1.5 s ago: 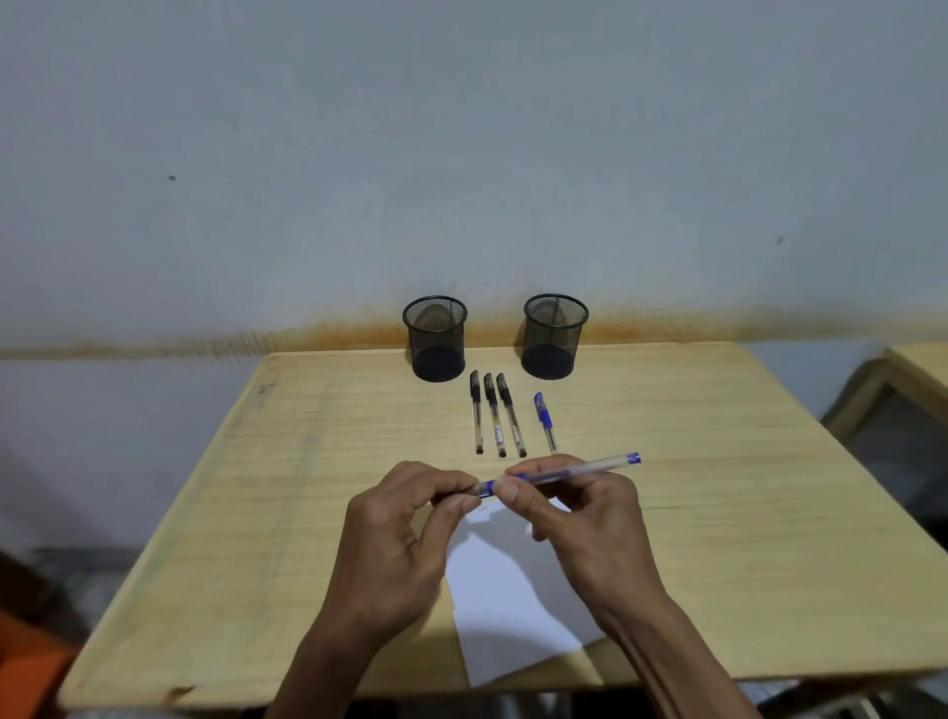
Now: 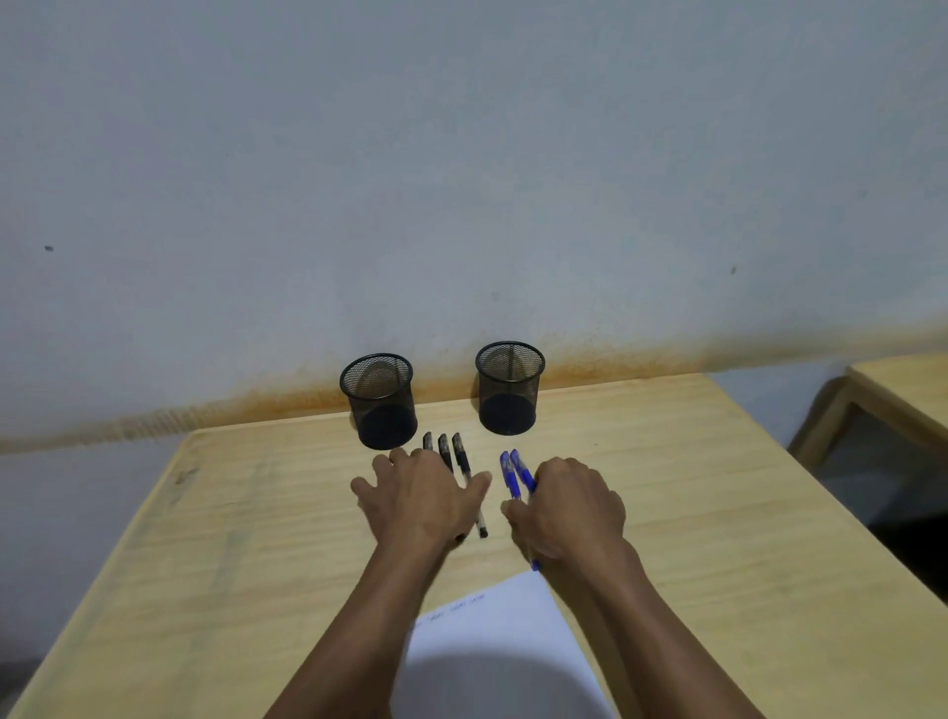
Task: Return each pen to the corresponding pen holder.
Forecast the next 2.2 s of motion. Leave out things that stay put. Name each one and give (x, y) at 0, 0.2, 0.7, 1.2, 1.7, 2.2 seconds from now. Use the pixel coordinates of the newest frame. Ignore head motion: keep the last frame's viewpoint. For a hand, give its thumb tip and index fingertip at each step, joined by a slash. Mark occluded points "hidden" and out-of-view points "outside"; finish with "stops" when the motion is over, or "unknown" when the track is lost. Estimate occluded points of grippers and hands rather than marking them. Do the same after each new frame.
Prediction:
bunch of three black pens: (456, 480) (459, 458) (449, 446) (344, 352) (351, 365) (364, 390)
blue pen: (518, 504) (520, 487) (531, 472) (542, 339) (514, 346) (499, 364)
blue pen: (532, 486) (523, 479) (533, 468) (545, 339) (517, 346) (502, 364)
left hand: (481, 472)/(431, 483) (455, 477)/(439, 467) (437, 468)/(447, 462) (372, 319)/(414, 326) (365, 335)/(375, 329) (415, 373)/(352, 334)
right hand: (508, 496)/(541, 490) (534, 506)/(537, 485) (552, 494)/(547, 477) (523, 311)/(507, 354) (500, 331)/(505, 316) (458, 358)/(527, 310)

